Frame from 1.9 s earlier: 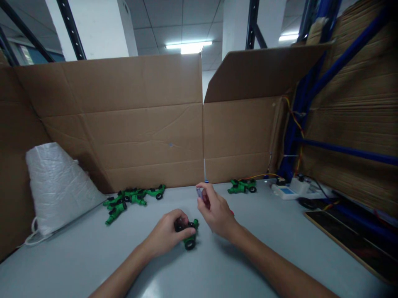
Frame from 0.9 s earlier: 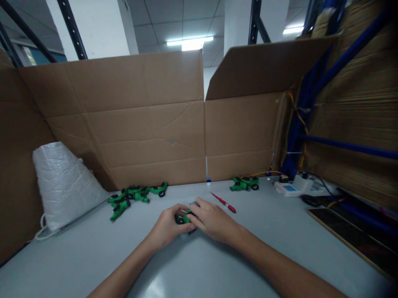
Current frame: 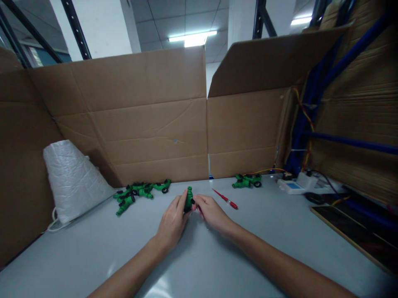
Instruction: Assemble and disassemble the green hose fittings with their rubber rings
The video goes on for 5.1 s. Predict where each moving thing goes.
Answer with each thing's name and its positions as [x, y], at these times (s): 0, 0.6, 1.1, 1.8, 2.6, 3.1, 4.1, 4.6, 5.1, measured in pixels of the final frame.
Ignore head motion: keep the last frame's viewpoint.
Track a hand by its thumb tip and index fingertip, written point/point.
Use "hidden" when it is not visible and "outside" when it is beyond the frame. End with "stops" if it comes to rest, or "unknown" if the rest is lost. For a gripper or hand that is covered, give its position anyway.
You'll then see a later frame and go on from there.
green plastic fitting assembly: [189, 200] [186, 201] [181, 207] [178, 206] [172, 203] [173, 200] [173, 202] [170, 200] [173, 204]
blue and red handled screwdriver: [202, 216] [208, 215] [205, 193] [208, 192] [200, 197] [198, 208] [199, 207] [196, 208] [199, 202]
left hand: [190, 210]/[190, 191] [190, 204]/[188, 198] [184, 198]/[186, 203] [182, 196]/[184, 202] [177, 193]/[178, 199] [181, 198]/[180, 204] [186, 203]/[182, 204] [182, 198]/[179, 201] [179, 195]/[180, 201]
right hand: [193, 195]/[195, 209] [196, 195]/[198, 207] [204, 185]/[209, 186] [201, 186]/[208, 189] [195, 194]/[197, 203] [193, 204]/[196, 217] [197, 199]/[195, 205] [192, 208]/[190, 207] [196, 203]/[195, 201]

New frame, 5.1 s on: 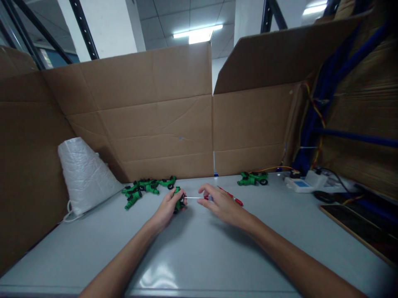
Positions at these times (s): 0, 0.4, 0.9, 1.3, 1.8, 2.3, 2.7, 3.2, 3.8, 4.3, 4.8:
green plastic fitting assembly: [178, 199] [179, 200] [179, 200] [181, 201] [187, 206] [187, 207] [178, 199] stops
left hand: [184, 191]/[185, 197] [185, 191]/[184, 197] [186, 193]/[185, 200] [187, 193]/[186, 200] [193, 199]/[191, 204] [193, 198]/[192, 204] [183, 190]/[183, 191] [186, 193]/[184, 192] [187, 196]/[185, 193] stops
right hand: [201, 199]/[200, 198] [202, 203]/[200, 198] [203, 205]/[202, 206] [202, 205]/[204, 207] [194, 205]/[195, 212] [196, 200]/[198, 209] [202, 199]/[202, 206] [203, 201]/[202, 208] [201, 200]/[202, 205] [202, 200]/[203, 206] [201, 203]/[204, 206]

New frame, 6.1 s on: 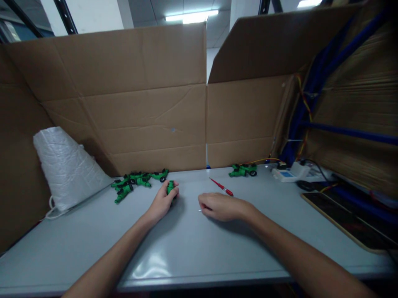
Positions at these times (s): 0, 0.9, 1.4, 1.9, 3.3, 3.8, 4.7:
green plastic fitting assembly: [170, 190] [171, 189] [171, 189] [177, 196] [179, 196] [174, 190] [171, 190]
blue and red handled screwdriver: [204, 209] [204, 227] [199, 205] [196, 194] [194, 197] [198, 195] [199, 190]
small black plastic piece: hidden hidden hidden hidden hidden [181, 191] [188, 207]
left hand: [180, 188]/[177, 186] [180, 187]/[177, 185] [180, 186]/[178, 185] [184, 189]/[182, 192] [187, 190]/[187, 196] [183, 189]/[181, 189] [179, 184]/[182, 187]
right hand: [204, 211]/[203, 212] [193, 211]/[196, 209] [199, 204]/[200, 204] [188, 194]/[190, 197] [191, 199]/[192, 201] [198, 200]/[199, 204] [194, 191]/[196, 195]

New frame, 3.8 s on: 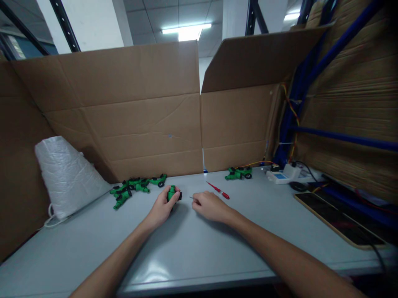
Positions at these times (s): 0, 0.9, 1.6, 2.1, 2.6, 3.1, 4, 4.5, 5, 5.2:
blue and red handled screwdriver: [195, 199] [196, 194] [194, 191] [191, 193] [190, 192] [193, 192] [195, 192] [194, 195] [197, 196] [192, 193]
small black plastic piece: [179, 195] [186, 211] stops
left hand: [180, 193]/[179, 194] [177, 189]/[180, 191] [172, 183]/[181, 189] [175, 194]/[176, 195] [178, 191]/[176, 189] stops
right hand: [195, 204]/[197, 208] [191, 195]/[193, 199] [190, 192]/[191, 200] [190, 194]/[189, 202] [190, 193]/[191, 201] [191, 190]/[195, 197] [191, 191]/[196, 197] [191, 197]/[192, 204] [191, 193]/[193, 202] [192, 194]/[192, 199]

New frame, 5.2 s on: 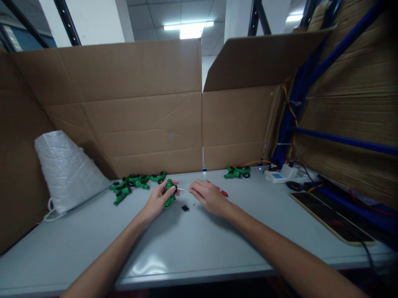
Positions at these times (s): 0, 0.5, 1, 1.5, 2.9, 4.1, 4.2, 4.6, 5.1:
green plastic fitting assembly: [169, 193] [171, 197] [167, 198] [166, 196] [168, 198] [169, 199] [170, 200] [174, 202] [175, 203]
blue and red handled screwdriver: [191, 190] [195, 190] [194, 192] [194, 191] [191, 193] [191, 194] [190, 195] [190, 197] [192, 200]
left hand: [177, 188]/[177, 184] [179, 191]/[180, 191] [179, 191]/[176, 196] [177, 188]/[174, 196] [176, 187]/[175, 196] [178, 188]/[175, 195] [178, 188]/[176, 195] [181, 191]/[179, 195] [181, 191]/[180, 196]
right hand: [191, 191]/[191, 196] [192, 190]/[191, 193] [188, 195]/[185, 187] [193, 184]/[194, 192] [191, 193]/[192, 197] [190, 196]/[190, 198] [190, 195]/[191, 199] [184, 198]/[186, 203] [185, 200]/[187, 205]

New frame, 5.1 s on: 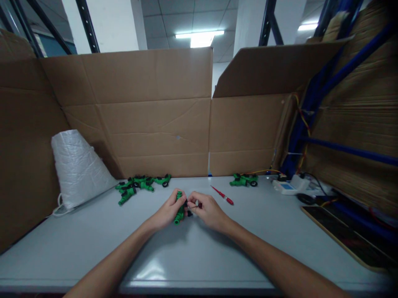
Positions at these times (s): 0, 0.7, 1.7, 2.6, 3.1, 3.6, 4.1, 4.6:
green plastic fitting assembly: [180, 207] [179, 206] [178, 206] [177, 205] [179, 206] [178, 206] [179, 210] [174, 200]
left hand: [187, 196]/[185, 201] [190, 198]/[187, 202] [189, 196]/[188, 207] [189, 198]/[186, 200] [190, 198]/[189, 201] [189, 200]/[189, 200] [188, 207]/[191, 205] [182, 190]/[177, 197]
right hand: [190, 205]/[191, 210] [190, 204]/[191, 207] [193, 205]/[193, 208] [190, 201]/[193, 208] [193, 204]/[195, 208] [197, 203]/[195, 207] [196, 212]/[193, 213] [195, 203]/[195, 208]

